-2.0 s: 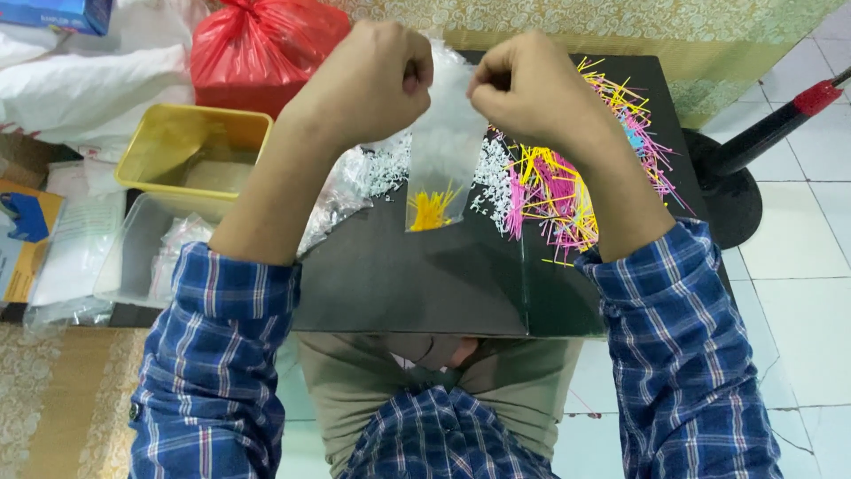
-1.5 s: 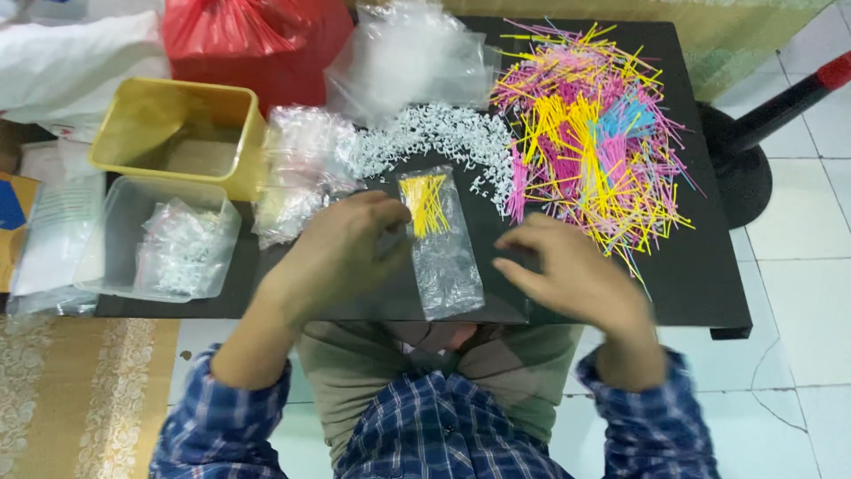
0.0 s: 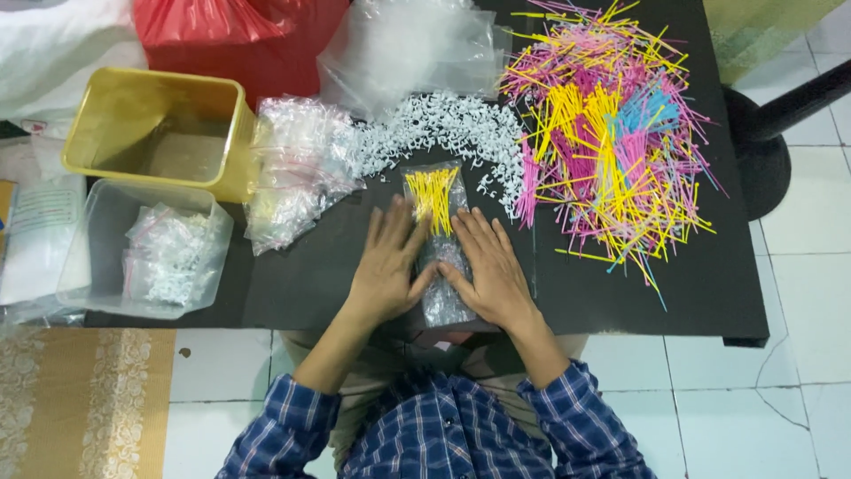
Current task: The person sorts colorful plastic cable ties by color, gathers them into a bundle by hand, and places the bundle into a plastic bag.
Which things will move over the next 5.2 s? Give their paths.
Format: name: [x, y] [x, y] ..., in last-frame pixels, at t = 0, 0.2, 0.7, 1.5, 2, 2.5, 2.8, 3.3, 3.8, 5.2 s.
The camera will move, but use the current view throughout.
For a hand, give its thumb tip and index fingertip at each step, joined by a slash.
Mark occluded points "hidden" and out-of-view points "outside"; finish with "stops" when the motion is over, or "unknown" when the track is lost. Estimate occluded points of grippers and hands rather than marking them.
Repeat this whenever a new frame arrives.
clear plastic bag of yellow cable ties: [437, 233] [442, 238] [435, 264] [430, 239] [437, 259] [327, 212] [180, 133] [181, 164] stops
left hand: [438, 266]/[433, 213] [442, 305]/[440, 244] [440, 344]/[429, 300] [411, 251]/[390, 218] [422, 275]/[374, 214] [314, 203]/[298, 217] [142, 118]/[131, 124] [181, 140]/[157, 130] [399, 182]/[391, 152] [595, 142]/[602, 114]
right hand: [437, 269]/[449, 220] [473, 270]/[466, 230] [468, 334]/[458, 308] [434, 286]/[432, 247] [482, 261]/[459, 255] [367, 205]/[362, 227] [220, 128]/[236, 156] [253, 150]/[271, 146] [435, 212]/[435, 201] [606, 151]/[609, 129]

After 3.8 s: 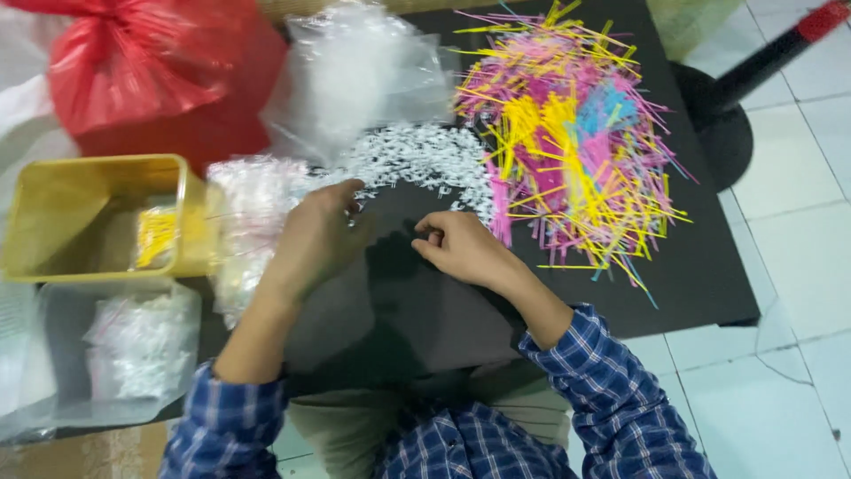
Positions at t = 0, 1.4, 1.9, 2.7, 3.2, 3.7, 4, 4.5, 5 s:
bundle of yellow cable ties: hidden [570, 132] [579, 114] [496, 175] [385, 270] [396, 280] [395, 278] [391, 272] [403, 285]
left hand: [375, 223]/[362, 192] [563, 147]/[566, 117] [565, 144]/[568, 107] [491, 201]/[494, 222] [391, 288]/[394, 300] [389, 295]/[376, 278] [397, 298]/[383, 275] [405, 301]/[387, 276] [473, 243]/[459, 219]
right hand: [417, 246]/[416, 233] [575, 153]/[574, 130] [582, 133]/[586, 128] [488, 176]/[496, 191] [407, 280]/[404, 262] [408, 304]/[409, 278] [412, 310]/[407, 287] [414, 286]/[400, 264] [509, 210]/[507, 186]

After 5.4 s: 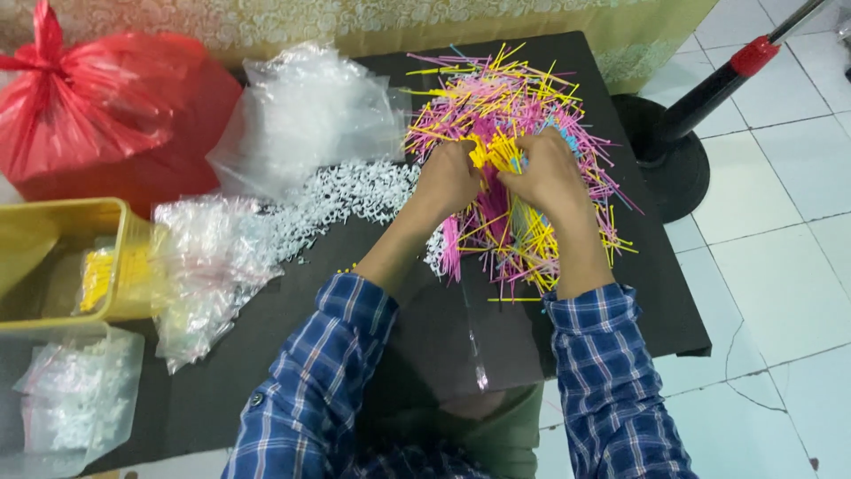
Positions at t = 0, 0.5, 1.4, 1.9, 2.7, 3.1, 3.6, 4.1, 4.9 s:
small bunch of yellow cable ties: [497, 152] [499, 157] [504, 127] [436, 183] [348, 277] [346, 287] hidden hidden hidden
left hand: [473, 170]/[473, 147] [483, 167]/[494, 156] [494, 134]/[501, 119] [425, 172]/[431, 161] [335, 289]/[339, 268] [328, 293]/[324, 265] [343, 331]/[340, 334] [324, 308]/[321, 290] [331, 322]/[320, 310]
right hand: [503, 177]/[517, 149] [497, 172]/[506, 160] [501, 138]/[503, 132] [432, 181]/[442, 189] [350, 268]/[358, 269] [347, 272]/[354, 263] [357, 273]/[350, 261] [357, 274]/[348, 258] [340, 260]/[327, 251]

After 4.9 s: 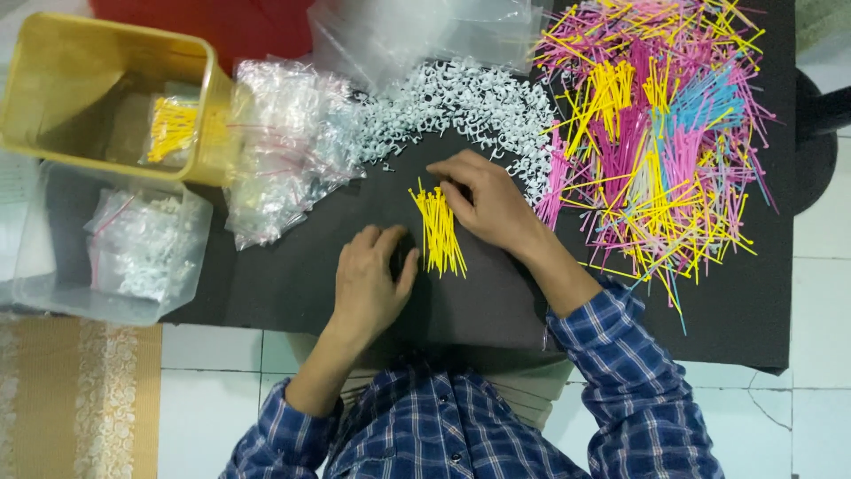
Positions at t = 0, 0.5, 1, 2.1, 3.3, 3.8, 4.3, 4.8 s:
bundle of yellow cable ties: [437, 230] [434, 231] [437, 233] [457, 239] stops
single yellow cable tie: hidden [417, 193] [441, 185] [469, 176] hidden hidden hidden hidden
left hand: [416, 252]/[403, 235] [443, 266]/[429, 219] [446, 272]/[430, 221] [462, 308]/[433, 246] [538, 253]/[542, 213] [606, 145]/[602, 131] [706, 150]/[730, 122] [666, 191]/[639, 214]
right hand: [443, 184]/[429, 169] [461, 175]/[430, 165] [472, 187]/[479, 180] [484, 233]/[476, 202] [615, 247]/[624, 224] [677, 158]/[696, 135] [750, 160]/[755, 148] [690, 218]/[685, 215]

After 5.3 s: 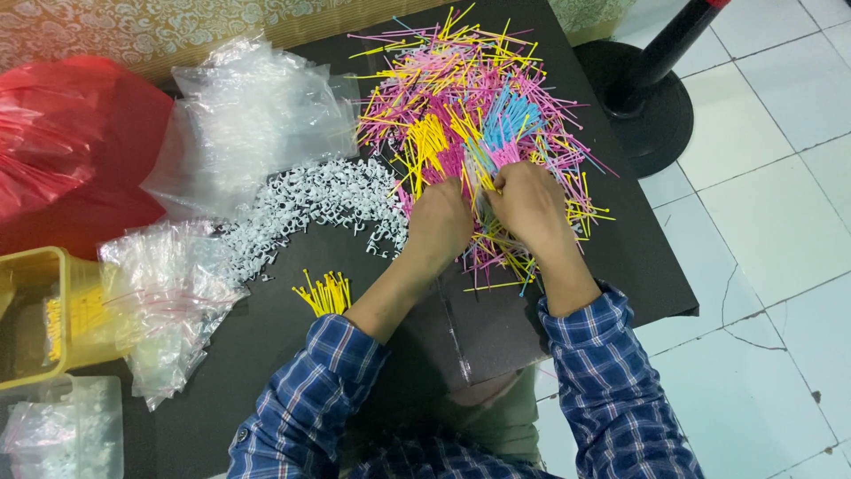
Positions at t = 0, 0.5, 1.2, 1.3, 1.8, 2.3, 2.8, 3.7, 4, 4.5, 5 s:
bundle of yellow cable ties: [327, 297] [327, 297] [327, 297] [327, 297] [327, 297] [327, 297] [331, 285] [338, 261] [332, 261] stops
few yellow cable ties: hidden [477, 163] [472, 165] [472, 163] [419, 178] [364, 258] [334, 229] hidden hidden hidden hidden
left hand: [462, 203]/[458, 200] [466, 196]/[463, 206] [470, 165]/[478, 161] [470, 163]/[477, 156] [412, 175]/[427, 183] [370, 220]/[385, 220] [327, 229]/[346, 224] [333, 274]/[321, 250] [336, 283]/[317, 257] [424, 227]/[407, 209] [458, 184]/[438, 183]
right hand: [490, 198]/[495, 193] [498, 188]/[498, 192] [479, 176]/[474, 175] [475, 179]/[472, 185] [447, 169]/[444, 169] [344, 223]/[329, 206] [355, 246]/[346, 265] [352, 260]/[357, 245] [353, 273]/[353, 253] [467, 210]/[467, 197] [472, 172]/[479, 160]

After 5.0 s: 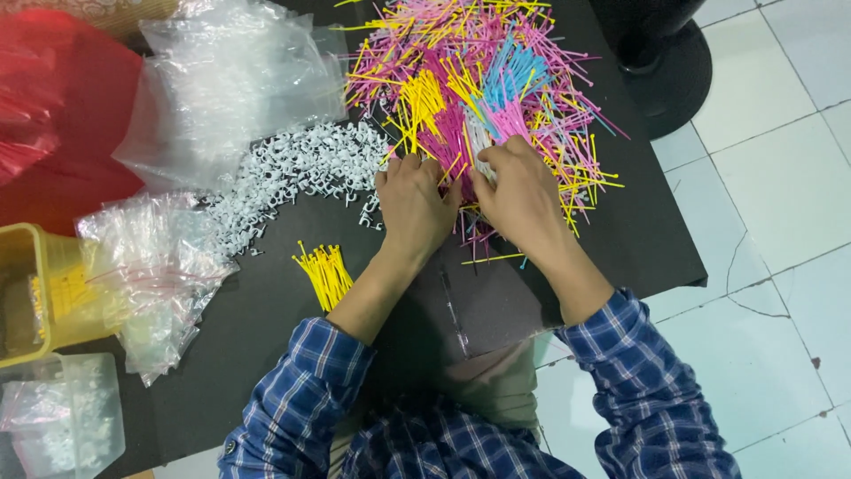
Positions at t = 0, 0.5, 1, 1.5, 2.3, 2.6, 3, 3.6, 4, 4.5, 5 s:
few yellow cable ties: hidden [455, 161] [449, 157] [444, 153] [443, 153] [406, 196] [373, 247] [366, 253] hidden hidden hidden
left hand: [458, 185]/[437, 184] [447, 182]/[446, 184] [447, 172]/[448, 175] [445, 165]/[450, 171] [435, 160]/[444, 164] [397, 176]/[410, 177] [377, 233]/[385, 234] [322, 286]/[308, 270] [351, 297]/[329, 274] [280, 234]/[250, 225] [248, 124]/[220, 99]
right hand: [474, 174]/[481, 160] [466, 155]/[476, 150] [473, 149]/[475, 154] [464, 149]/[469, 140] [476, 138]/[474, 143] [422, 210]/[420, 209] [380, 250]/[380, 245] [360, 232]/[362, 237] [362, 280]/[364, 253] [342, 226]/[348, 201] [332, 161]/[329, 153]

